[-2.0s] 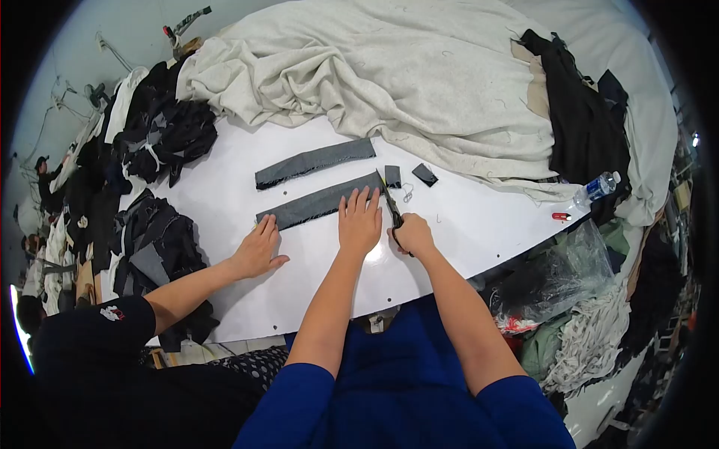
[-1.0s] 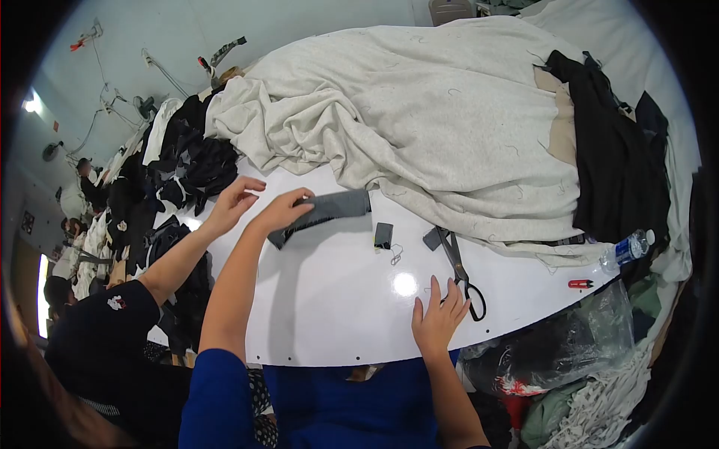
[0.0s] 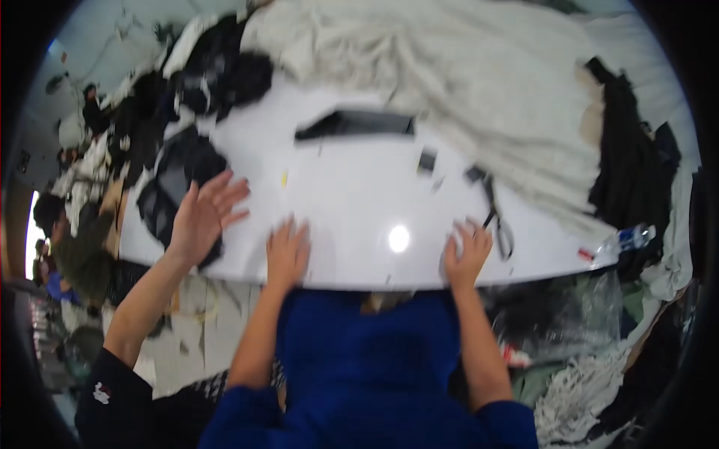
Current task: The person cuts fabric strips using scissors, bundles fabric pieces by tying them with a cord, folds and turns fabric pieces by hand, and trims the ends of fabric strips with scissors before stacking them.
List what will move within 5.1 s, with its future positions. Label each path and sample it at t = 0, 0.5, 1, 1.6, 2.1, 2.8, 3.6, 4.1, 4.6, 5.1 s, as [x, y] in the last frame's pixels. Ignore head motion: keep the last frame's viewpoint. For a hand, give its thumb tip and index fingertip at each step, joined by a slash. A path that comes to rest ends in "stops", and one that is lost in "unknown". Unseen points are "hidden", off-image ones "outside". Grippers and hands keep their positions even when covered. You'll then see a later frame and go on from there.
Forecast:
tied bundle of dark denim pieces: [180, 191] [180, 191] [180, 191] [180, 191] [180, 191] [180, 191] [180, 191] [206, 208] [218, 215] [219, 211]
left hand: [308, 246]/[305, 225] [306, 227]/[306, 208] [307, 227]/[306, 209] [310, 303]/[314, 292] [307, 304]/[311, 310] [304, 250]/[312, 228] unknown
right hand: [455, 239]/[456, 224] [376, 304]/[375, 301] [387, 302]/[394, 308] [422, 343]/[426, 350] [370, 312]/[366, 303] [383, 299]/[379, 292] unknown

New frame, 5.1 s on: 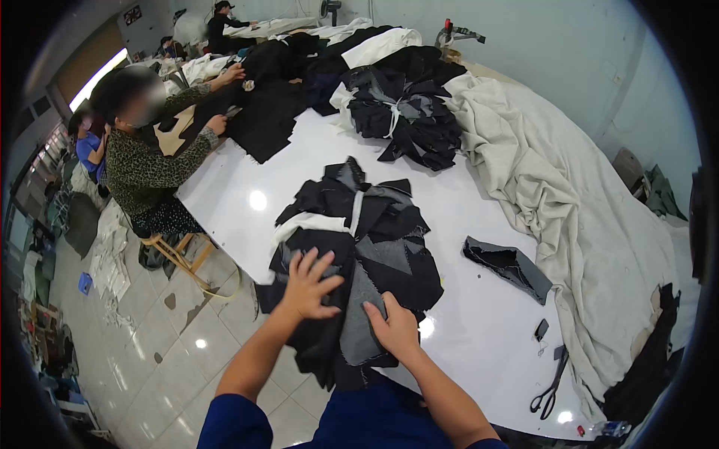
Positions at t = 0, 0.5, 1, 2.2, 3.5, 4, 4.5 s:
tied bundle of dark denim pieces: [351, 264] [348, 243] stops
gray denim strip with pointed ends: hidden hidden [202, 86] [462, 370] stops
long black denim strip: hidden hidden [226, 243] [241, 322] [241, 322] [241, 322] [293, 323]
left hand: [341, 306]/[339, 277] [372, 295]/[364, 251] [143, 37]/[170, 44] [290, 349]/[283, 337] unknown
right hand: [367, 304]/[383, 305] [413, 339]/[412, 330] [454, 391]/[457, 383] [382, 358]/[385, 334] unknown

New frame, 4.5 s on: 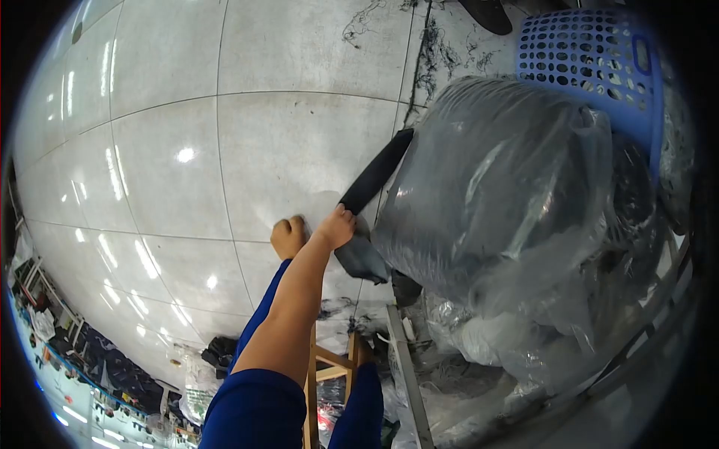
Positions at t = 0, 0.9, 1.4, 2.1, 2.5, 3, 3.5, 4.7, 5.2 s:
tied bundle of dark denim pieces: [589, 448] [589, 448] [594, 442] hidden [605, 445] outside hidden hidden hidden

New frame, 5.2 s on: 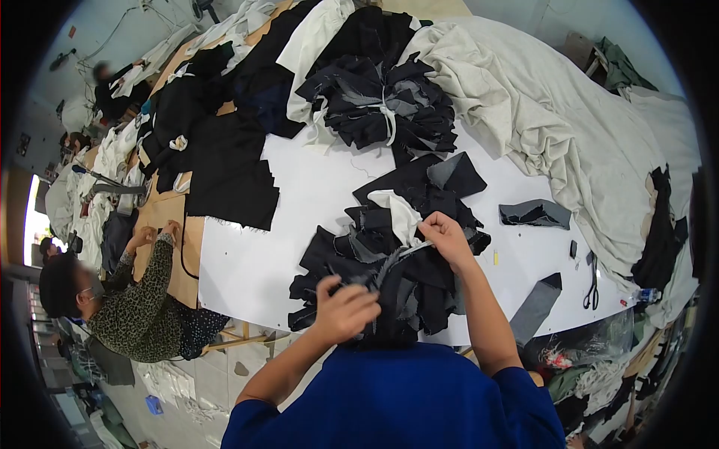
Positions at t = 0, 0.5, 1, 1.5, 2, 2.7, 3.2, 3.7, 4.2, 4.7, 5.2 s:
tied bundle of dark denim pieces: [388, 269] [389, 273] [390, 279] [404, 253] [403, 252] [394, 248] [399, 247] [415, 247] [428, 242] [429, 241] [423, 257]
gray denim strip with pointed ends: [536, 308] [536, 308] [536, 308] [536, 308] [536, 308] [536, 308] [536, 308] [536, 308] [531, 301] [528, 295] [528, 295]
left hand: [368, 310]/[375, 309] [393, 283]/[365, 245] [376, 339]/[372, 337] [371, 246]/[377, 235] [396, 215]/[395, 207] [379, 188]/[388, 193] [392, 188]/[382, 172] [411, 231]/[407, 228] [400, 215]/[391, 220] [397, 234]/[387, 230] [407, 245]/[401, 253]
right hand: [419, 225]/[423, 229] [413, 270]/[412, 258] [424, 231]/[430, 220] [456, 186]/[454, 188] [411, 223]/[420, 224] [435, 199]/[426, 200] [425, 226]/[428, 224] [493, 228]/[487, 231] [522, 295]/[537, 296] [586, 305]/[595, 293] [575, 290]/[587, 290]

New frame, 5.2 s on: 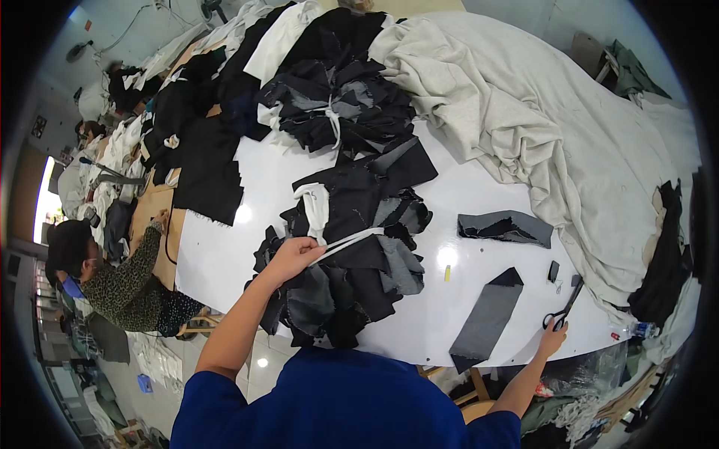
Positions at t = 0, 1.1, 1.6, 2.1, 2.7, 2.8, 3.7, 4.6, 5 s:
large black scissors: [564, 309] [518, 351] [537, 321] [532, 315] stops
tied bundle of dark denim pieces: [340, 264] [321, 271] [324, 271] [333, 264] [316, 237] [305, 244] [303, 245] [313, 270] [311, 272]
small gray denim offcut: [575, 280] [552, 317] [506, 279] stops
left hand: [323, 251]/[318, 258] [329, 253]/[328, 242] [337, 288]/[333, 275] [287, 244]/[292, 242] [231, 233]/[237, 226] [264, 242]/[269, 238] [297, 261]/[300, 246] [295, 245]/[281, 235] [288, 247]/[278, 236]
right hand: [553, 319]/[568, 320] [496, 362]/[515, 345] [524, 324]/[533, 328] [361, 284]/[368, 274] [281, 326]/[278, 310] [326, 297]/[330, 279] [311, 297]/[321, 301] [308, 339]/[313, 313] [349, 268]/[355, 256]

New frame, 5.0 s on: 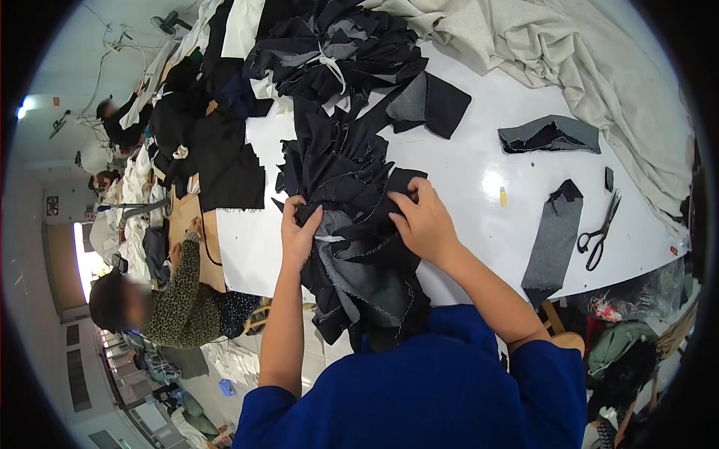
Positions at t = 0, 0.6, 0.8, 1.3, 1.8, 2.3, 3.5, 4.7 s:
tied bundle of dark denim pieces: [354, 230] [352, 227] [352, 222] [369, 212] [363, 213] [348, 238] [385, 223] [390, 219]
left hand: [321, 210]/[307, 202] [321, 204]/[308, 197] [319, 199]/[305, 194] [430, 251]/[425, 226] [346, 226]/[337, 215] [275, 129]/[287, 124] [374, 152]/[374, 163] [387, 186]/[387, 176]
right hand: [394, 215]/[397, 199] [377, 239]/[378, 225] [375, 232]/[377, 212] [357, 204]/[341, 174] [376, 120]/[387, 137] [331, 200]/[324, 195] [393, 176]/[394, 166] [393, 213]/[399, 200]

